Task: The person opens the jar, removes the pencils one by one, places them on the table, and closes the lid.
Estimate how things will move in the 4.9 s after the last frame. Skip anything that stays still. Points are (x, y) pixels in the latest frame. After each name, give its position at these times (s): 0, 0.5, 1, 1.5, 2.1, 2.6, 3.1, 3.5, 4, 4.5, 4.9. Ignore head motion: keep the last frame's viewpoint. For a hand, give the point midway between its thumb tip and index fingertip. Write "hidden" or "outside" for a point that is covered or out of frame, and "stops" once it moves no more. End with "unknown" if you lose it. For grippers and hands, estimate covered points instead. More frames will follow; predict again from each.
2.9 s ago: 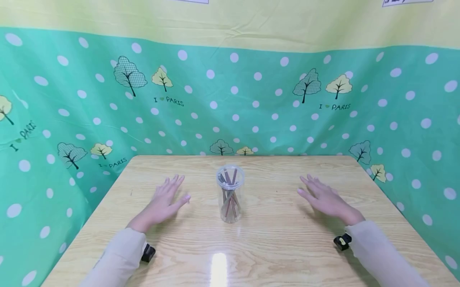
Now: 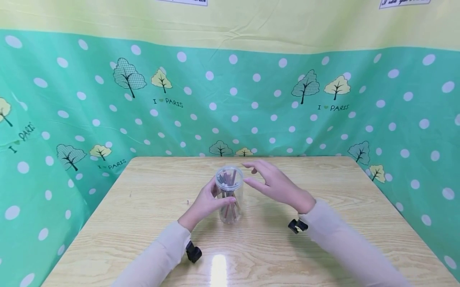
right hand: (241, 174) (227, 177) (221, 179) (224, 179) (223, 175) (224, 177) (224, 180) (226, 179) (227, 176) (223, 175) (225, 179)

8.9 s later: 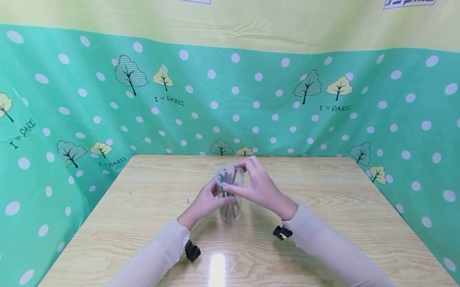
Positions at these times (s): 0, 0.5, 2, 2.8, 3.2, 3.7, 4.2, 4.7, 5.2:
clear round plastic jar lid: (230, 175) (230, 176) (230, 176) (231, 172) (231, 172) (236, 171) (246, 173) (254, 177) (259, 186)
right hand: (227, 179) (228, 177) (224, 177) (225, 175) (225, 174) (230, 173) (240, 174) (250, 177) (256, 186)

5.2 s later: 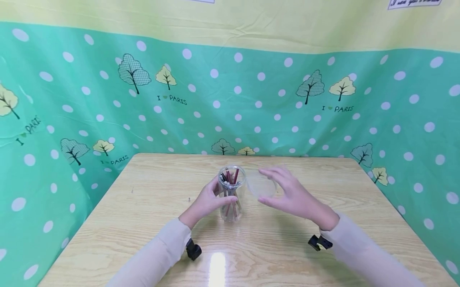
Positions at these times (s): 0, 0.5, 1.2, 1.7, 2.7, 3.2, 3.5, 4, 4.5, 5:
clear round plastic jar lid: (261, 185) (260, 201) (254, 227) (251, 232) stops
right hand: (258, 186) (255, 202) (249, 229) (246, 235) (247, 213) (250, 194) (248, 184) (239, 184) (235, 185) (235, 186)

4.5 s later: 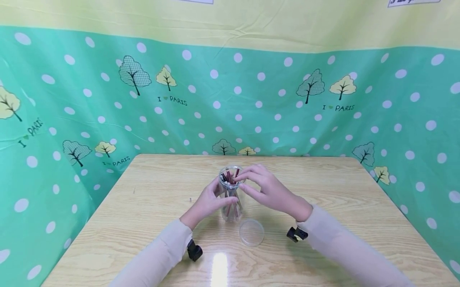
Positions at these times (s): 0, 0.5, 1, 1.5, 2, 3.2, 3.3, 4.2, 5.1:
teal green pencil: hidden hidden hidden hidden hidden (251, 167) (253, 165) (273, 155) (278, 177)
right hand: (235, 185) (235, 186) (235, 186) (236, 185) (238, 180) (264, 148) (267, 146) (292, 128) (281, 144)

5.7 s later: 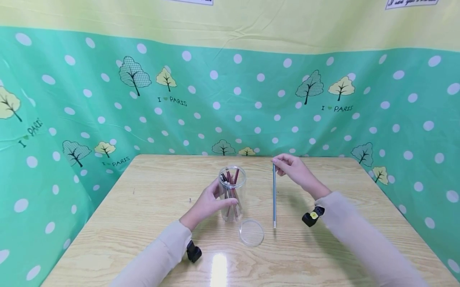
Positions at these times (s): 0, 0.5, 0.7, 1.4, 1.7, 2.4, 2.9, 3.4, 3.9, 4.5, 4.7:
teal green pencil: (275, 195) (273, 209) (274, 210) (273, 213) stops
right hand: (270, 163) (267, 177) (268, 180) (267, 187) (266, 188) (266, 187) (268, 181) (267, 173) (261, 164) (248, 168) (245, 171)

